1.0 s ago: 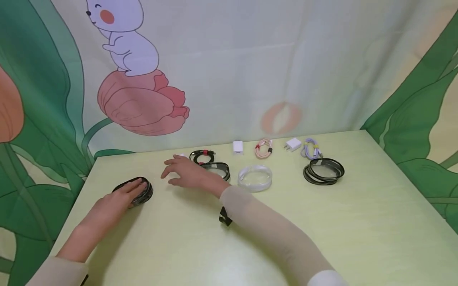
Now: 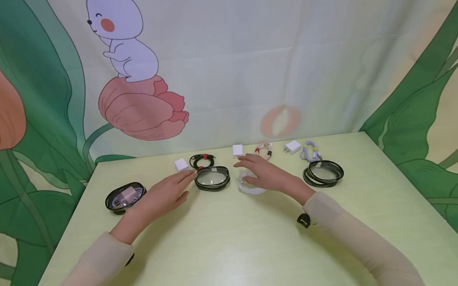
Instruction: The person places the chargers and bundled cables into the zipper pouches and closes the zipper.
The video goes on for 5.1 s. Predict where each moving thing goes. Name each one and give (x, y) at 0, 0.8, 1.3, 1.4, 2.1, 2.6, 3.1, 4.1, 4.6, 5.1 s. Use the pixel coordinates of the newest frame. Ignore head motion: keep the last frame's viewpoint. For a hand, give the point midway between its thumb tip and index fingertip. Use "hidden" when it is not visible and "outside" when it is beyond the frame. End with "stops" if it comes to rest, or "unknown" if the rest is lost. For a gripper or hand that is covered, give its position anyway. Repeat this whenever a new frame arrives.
black-rimmed clear zipper pouch: (213, 178) (198, 185) (197, 187) (196, 187) (191, 190) (191, 190) (190, 189) stops
coiled black cable with red ties: (202, 161) (202, 161) (202, 161) (202, 161) (202, 161) (201, 162) (201, 162) (201, 162) (201, 163) (203, 177)
left hand: (192, 179) (197, 190) (204, 182) (203, 182) (194, 181) (194, 180) (193, 180) (190, 181) stops
right hand: (233, 170) (230, 168) (218, 164) (215, 164) (201, 157) (199, 159) (198, 159) (199, 160) (199, 161) (200, 175)

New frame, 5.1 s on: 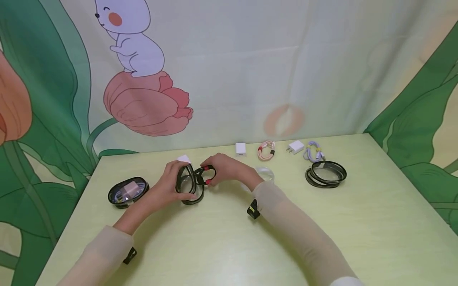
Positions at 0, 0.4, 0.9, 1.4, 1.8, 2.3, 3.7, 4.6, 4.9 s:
coiled black cable with red ties: (205, 175) (201, 180) (200, 183) (196, 183) (194, 182) (194, 182) (194, 187) stops
left hand: (192, 176) (188, 176) (186, 178) (186, 180) stops
right hand: (202, 173) (199, 177) (200, 180) (198, 181) (194, 182) (195, 185) (196, 183) (202, 185) (202, 185)

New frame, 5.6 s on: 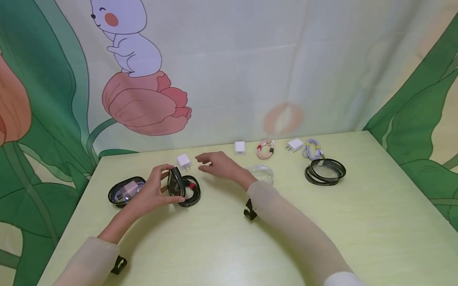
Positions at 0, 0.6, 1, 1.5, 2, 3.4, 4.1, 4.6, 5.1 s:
white USB charger: (183, 160) (181, 161) (187, 163) (191, 164) (192, 166) (192, 181) (189, 188) stops
right hand: (196, 162) (181, 160) (187, 161) (191, 161) (192, 165) (190, 178) (191, 184) (191, 182) (201, 163)

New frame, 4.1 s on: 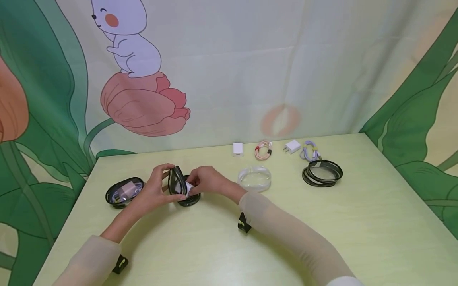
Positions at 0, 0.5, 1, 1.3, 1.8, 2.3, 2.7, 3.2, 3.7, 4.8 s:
black-rimmed clear zipper pouch: (184, 187) (184, 188) (186, 188) (189, 190) (192, 187) (192, 187) (191, 195) (189, 189) (185, 188) (185, 186)
right hand: (189, 185) (189, 183) (199, 164) (201, 165) (203, 166) (204, 167) (201, 175) (199, 176) (200, 175) (202, 186)

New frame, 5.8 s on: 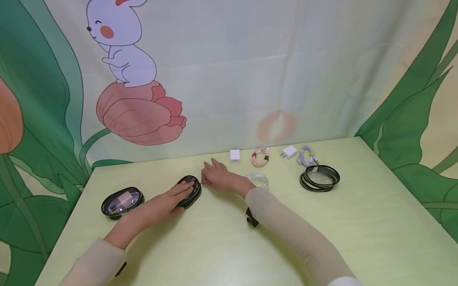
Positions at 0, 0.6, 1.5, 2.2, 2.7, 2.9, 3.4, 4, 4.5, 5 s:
left hand: (188, 193) (191, 191) (190, 196) (192, 194) (189, 193) (190, 193) (192, 191) (192, 187) (187, 186) (188, 182)
right hand: (202, 178) (202, 191) (199, 184) (203, 190) (203, 178) (206, 182) (202, 189) (200, 187) (196, 186) (199, 170)

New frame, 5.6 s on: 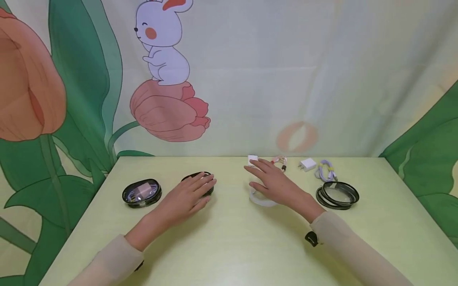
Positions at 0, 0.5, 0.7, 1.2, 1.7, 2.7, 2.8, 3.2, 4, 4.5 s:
right hand: (241, 172) (248, 174) (250, 173) (255, 173) (259, 174) (269, 171) (270, 171) (271, 170) stops

